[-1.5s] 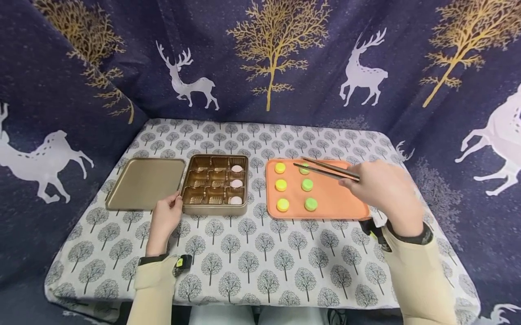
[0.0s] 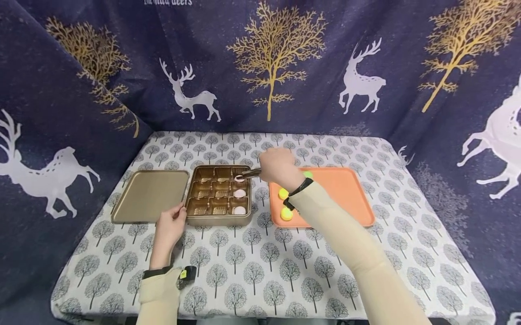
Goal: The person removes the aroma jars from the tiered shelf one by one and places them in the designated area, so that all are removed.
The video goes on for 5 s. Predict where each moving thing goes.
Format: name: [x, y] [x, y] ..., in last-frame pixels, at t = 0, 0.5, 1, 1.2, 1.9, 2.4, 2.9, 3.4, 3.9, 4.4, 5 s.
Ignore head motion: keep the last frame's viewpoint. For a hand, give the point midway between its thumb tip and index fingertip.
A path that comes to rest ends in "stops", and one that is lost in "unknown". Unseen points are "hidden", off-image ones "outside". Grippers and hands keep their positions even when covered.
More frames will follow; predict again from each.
metal tongs: [252, 173] [245, 175] [239, 177] [240, 176] [250, 165] [266, 160] [294, 163] [325, 166] [346, 173] [346, 176] [346, 168]
pale pink macaron: [240, 178] [240, 178] [237, 178] [238, 177] [238, 167] [247, 160] [273, 161] [304, 164] [328, 172] [330, 175] [331, 177]
right hand: [266, 172] [256, 170] [244, 169] [246, 170] [264, 164] [283, 166] [308, 170] [338, 176] [357, 180] stops

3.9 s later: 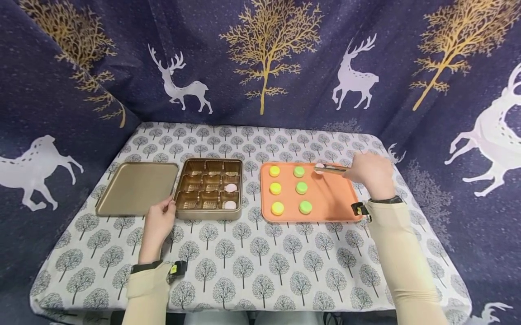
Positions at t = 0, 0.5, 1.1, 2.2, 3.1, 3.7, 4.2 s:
metal tongs: [337, 169] [337, 172] [338, 164] [254, 179] [237, 183] stops
right hand: [348, 176] [346, 179] [346, 176] [268, 187] [243, 175] [246, 175] [250, 172]

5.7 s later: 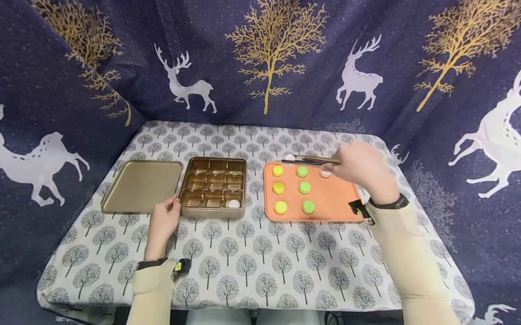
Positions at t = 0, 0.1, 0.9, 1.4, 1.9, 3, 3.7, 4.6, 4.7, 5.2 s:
metal tongs: [316, 161] [322, 163] [349, 183] [350, 188] [349, 188] [296, 177] [254, 193] [239, 200] [240, 198] [249, 186]
pale pink macaron: [289, 159] [296, 160] [327, 180] [328, 187] stops
pale pink macaron: [233, 204] [233, 204] [233, 204] [233, 204] [233, 204] [233, 204] [233, 204] [232, 203] [233, 203] [228, 193]
right hand: [331, 173] [338, 176] [364, 195] [363, 199] [365, 199] [312, 185] [271, 195] [251, 189] [253, 189] [264, 187]

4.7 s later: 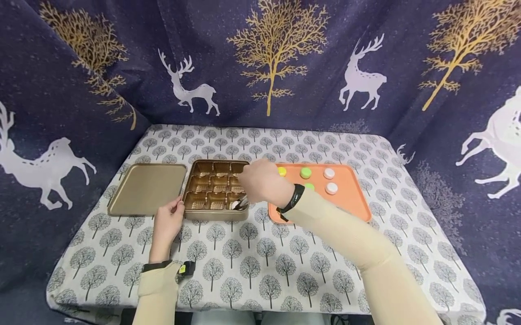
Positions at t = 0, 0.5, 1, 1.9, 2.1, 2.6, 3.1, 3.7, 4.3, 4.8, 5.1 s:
metal tongs: [243, 200] [251, 188] [272, 175] [328, 178] [342, 182] [361, 194] [364, 203] [361, 206] [359, 205] [361, 204] [361, 198]
pale pink macaron: [236, 205] [232, 196] [243, 178] [295, 176] [309, 179] [330, 189] [334, 202] [333, 206] stops
right hand: [256, 191] [266, 189] [287, 183] [338, 186] [353, 191] [374, 205] [378, 213] [378, 217] [376, 213] [377, 215] [376, 210]

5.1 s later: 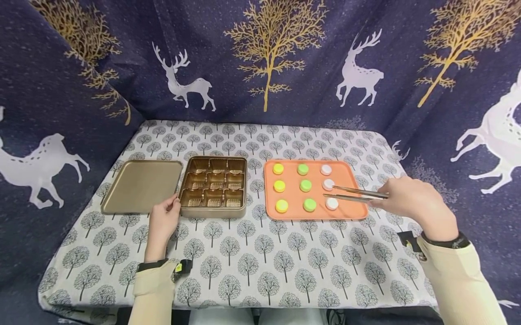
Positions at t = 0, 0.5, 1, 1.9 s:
metal tongs: [359, 194] [358, 186] [358, 178] hidden
right hand: [374, 205] [371, 199] [370, 195] unknown

